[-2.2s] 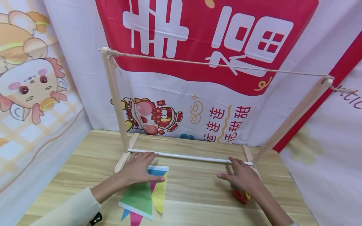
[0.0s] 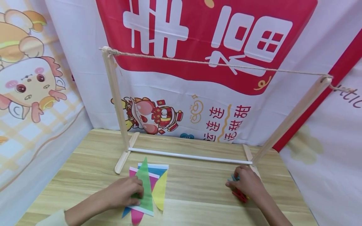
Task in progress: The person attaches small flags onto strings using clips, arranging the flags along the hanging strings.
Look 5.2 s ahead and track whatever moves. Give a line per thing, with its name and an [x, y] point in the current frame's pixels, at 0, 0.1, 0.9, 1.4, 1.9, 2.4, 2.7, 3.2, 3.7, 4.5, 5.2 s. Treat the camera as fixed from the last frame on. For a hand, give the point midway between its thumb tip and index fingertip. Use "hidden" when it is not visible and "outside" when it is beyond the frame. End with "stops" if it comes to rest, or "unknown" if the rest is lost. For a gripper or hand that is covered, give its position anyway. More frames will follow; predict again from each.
green triangular flag: [144, 190] [144, 189] [144, 189] [144, 191] [144, 190] [144, 188] [144, 188] [144, 188] [143, 188] [144, 187] [144, 181]
light blue clothes clip: [234, 179] [234, 179] [233, 177] [231, 177] [230, 174] [227, 170] [225, 169] [223, 171] [222, 172] [220, 166] [223, 164]
left hand: [138, 202] [138, 202] [137, 206] [134, 209] [132, 208] [132, 206] [134, 205] [134, 205] [134, 206] [133, 203] [139, 190]
right hand: [227, 181] [228, 181] [228, 182] [226, 181] [222, 174] [219, 170] [217, 168] [214, 168] [214, 170] [212, 165] [215, 163]

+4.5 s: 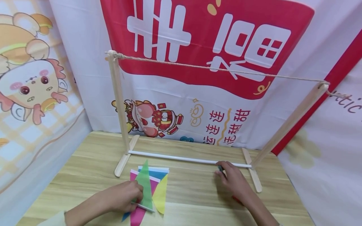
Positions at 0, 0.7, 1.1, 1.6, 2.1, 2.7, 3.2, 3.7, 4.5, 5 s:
green triangular flag: [145, 190] [145, 183] [149, 179] [149, 171] [150, 163] [153, 153] [153, 148] [153, 141] [153, 129] [154, 125]
light blue clothes clip: [221, 169] [223, 167] [223, 163] [223, 159] [224, 153] [224, 148] [225, 141] [225, 133] [222, 122] [220, 117]
left hand: [134, 206] [140, 193] [144, 178] [146, 164] [148, 155] [152, 147] [152, 138] [150, 131] [147, 120] [148, 114]
right hand: [212, 167] [215, 166] [215, 163] [216, 158] [217, 154] [218, 147] [219, 141] [218, 133] [215, 123] [214, 117]

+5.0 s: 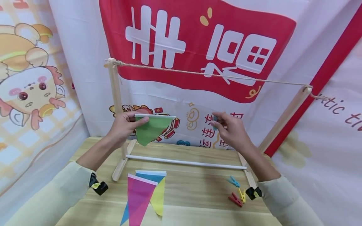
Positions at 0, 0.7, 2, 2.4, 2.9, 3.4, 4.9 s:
green triangular flag: [151, 128] [150, 119] [151, 108] [150, 106] [149, 103] [149, 99] [146, 91]
light blue clothes clip: [214, 119] [210, 112] [200, 99] [196, 96] [192, 91] [188, 82] [171, 63]
left hand: [146, 117] [145, 107] [144, 95] [143, 93] [142, 90] [142, 86] [137, 78]
right hand: [208, 119] [204, 109] [193, 95] [190, 93] [184, 86] [181, 78] [164, 55]

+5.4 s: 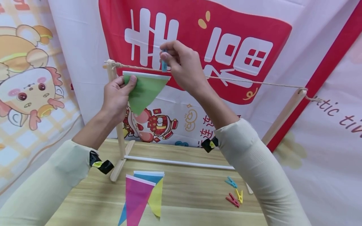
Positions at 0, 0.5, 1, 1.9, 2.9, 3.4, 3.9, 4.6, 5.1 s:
light blue clothes clip: [164, 62] [153, 64] [146, 61] [143, 64] stops
left hand: [134, 76] [133, 74] [133, 74] [133, 71] [132, 70] [133, 73] [134, 79] [138, 90] [141, 99]
right hand: [158, 53] [148, 55] [142, 50] [137, 54] [136, 58] [137, 58] [143, 62] [150, 68] [151, 79]

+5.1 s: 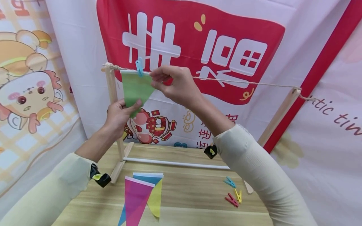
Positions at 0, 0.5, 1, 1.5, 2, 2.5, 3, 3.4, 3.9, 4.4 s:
left hand: [139, 100] [141, 108] [142, 114] [144, 119] [147, 127] [151, 134] [151, 139] [151, 142] [151, 147] [150, 150]
right hand: [149, 80] [157, 88] [162, 95] [166, 101] [172, 111] [178, 120] [185, 126] [188, 131] [194, 136] [197, 140]

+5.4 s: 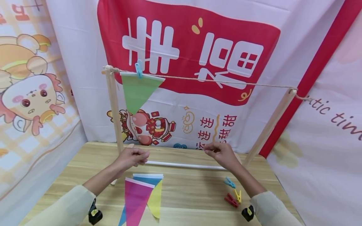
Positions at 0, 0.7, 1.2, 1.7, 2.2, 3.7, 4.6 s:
left hand: [146, 155] [146, 160] [148, 163] [147, 166] [146, 168] [144, 176] [138, 181]
right hand: [201, 150] [207, 156] [214, 161] [217, 165] [220, 168] [222, 174] [221, 179]

